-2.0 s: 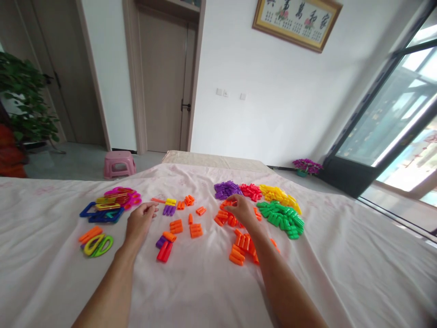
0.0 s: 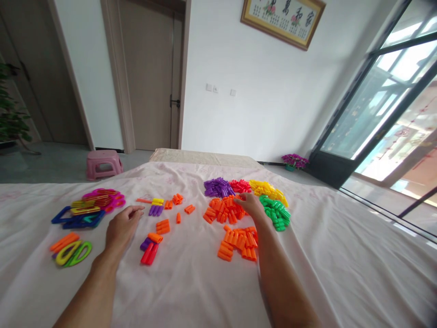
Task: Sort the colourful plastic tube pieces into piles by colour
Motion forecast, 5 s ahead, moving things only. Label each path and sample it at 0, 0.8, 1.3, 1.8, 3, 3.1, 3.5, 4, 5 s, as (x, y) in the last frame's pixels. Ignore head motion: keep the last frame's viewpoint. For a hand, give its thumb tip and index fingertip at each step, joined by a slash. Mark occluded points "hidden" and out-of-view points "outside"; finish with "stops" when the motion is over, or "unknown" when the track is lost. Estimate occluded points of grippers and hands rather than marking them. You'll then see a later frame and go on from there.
orange two-tube block: (189, 210) (189, 209) (199, 200) (198, 200) hidden hidden hidden hidden hidden
short orange tube block: (177, 200) (177, 200) (177, 200) (177, 200) (223, 195) (224, 196) hidden hidden hidden
orange three-tube block: (163, 227) (163, 227) (163, 227) (163, 227) (163, 227) (163, 227) (163, 227) (163, 226) (232, 194)
right hand: (236, 199)/(238, 200) (193, 212)/(188, 204) (199, 203)/(199, 199) (197, 199)/(194, 195) (224, 200)/(218, 194) (226, 200)/(218, 195) (224, 199)/(213, 194) (166, 229)/(159, 219) (232, 193)/(231, 194)

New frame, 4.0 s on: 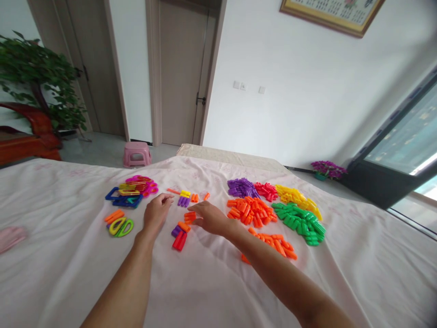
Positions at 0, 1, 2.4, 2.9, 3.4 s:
orange three-tube block: (190, 218) (258, 197) hidden hidden hidden
long orange two-tube block: (184, 226) (184, 226) (205, 223) hidden hidden
right hand: (194, 222)/(188, 211) (259, 196)/(258, 197) (208, 229)/(200, 223) unknown

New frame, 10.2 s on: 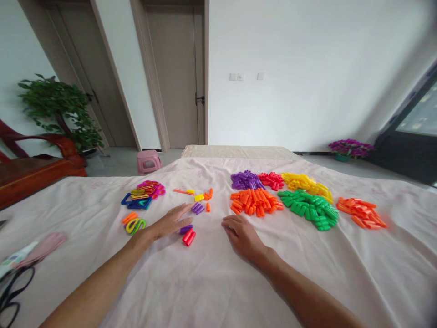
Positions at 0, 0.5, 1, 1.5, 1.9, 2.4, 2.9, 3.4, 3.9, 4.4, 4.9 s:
red two-tube block: (189, 237) (206, 220) (205, 222) (206, 230) (226, 199) (273, 170) hidden hidden hidden hidden hidden
small orange tube block: (207, 196) (208, 197) (208, 197) (208, 197) (208, 197) (208, 197) (208, 197) (208, 197) (207, 195) (270, 200) (267, 210)
purple two-tube block: (186, 229) (199, 220) stops
left hand: (192, 220)/(195, 205) (198, 200)/(193, 190) (182, 209)/(181, 202) (182, 209)/(181, 202) (182, 209)/(182, 202) stops
right hand: (227, 228)/(220, 227) (227, 229)/(219, 221) (216, 231)/(204, 218) (208, 236)/(206, 230) (234, 204)/(229, 201) (277, 172)/(275, 171) (274, 170)/(271, 170) (218, 196)/(212, 192) (210, 199)/(206, 195) (264, 201)/(263, 189) (263, 216)/(262, 203)

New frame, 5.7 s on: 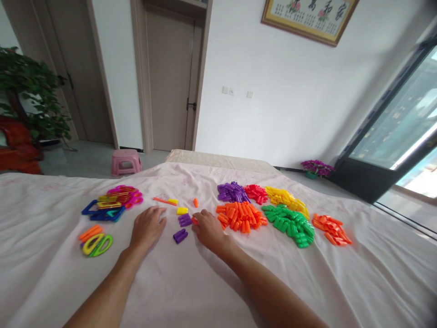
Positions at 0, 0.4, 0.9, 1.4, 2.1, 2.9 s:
single orange tube: (195, 220) (216, 223) (260, 230) (254, 228) hidden hidden
single orange tube: (195, 202) (195, 202) (195, 202) (195, 202) (195, 203) (235, 228)
right hand: (195, 223)/(194, 219) (217, 226)/(214, 225) (257, 233)/(257, 230) (254, 232)/(250, 229) (196, 208)/(194, 208) (236, 229)/(233, 228)

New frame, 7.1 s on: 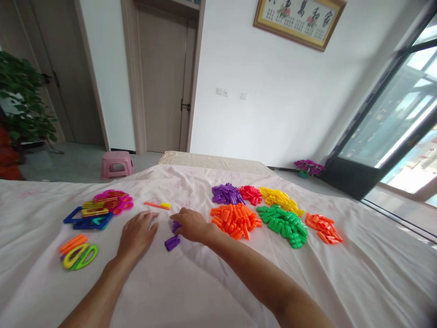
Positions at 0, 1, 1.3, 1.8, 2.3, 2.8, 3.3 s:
purple three-tube block: (176, 226) (216, 190) hidden hidden hidden hidden hidden
purple two-tube block: (172, 242) (172, 242) (171, 244) (207, 197) (223, 194) hidden hidden
right hand: (175, 233)/(170, 220) (215, 194)/(212, 190) (176, 240)/(174, 227) (206, 204)/(204, 197) (227, 197)/(220, 193) (187, 205)/(181, 202) (171, 209)/(163, 203)

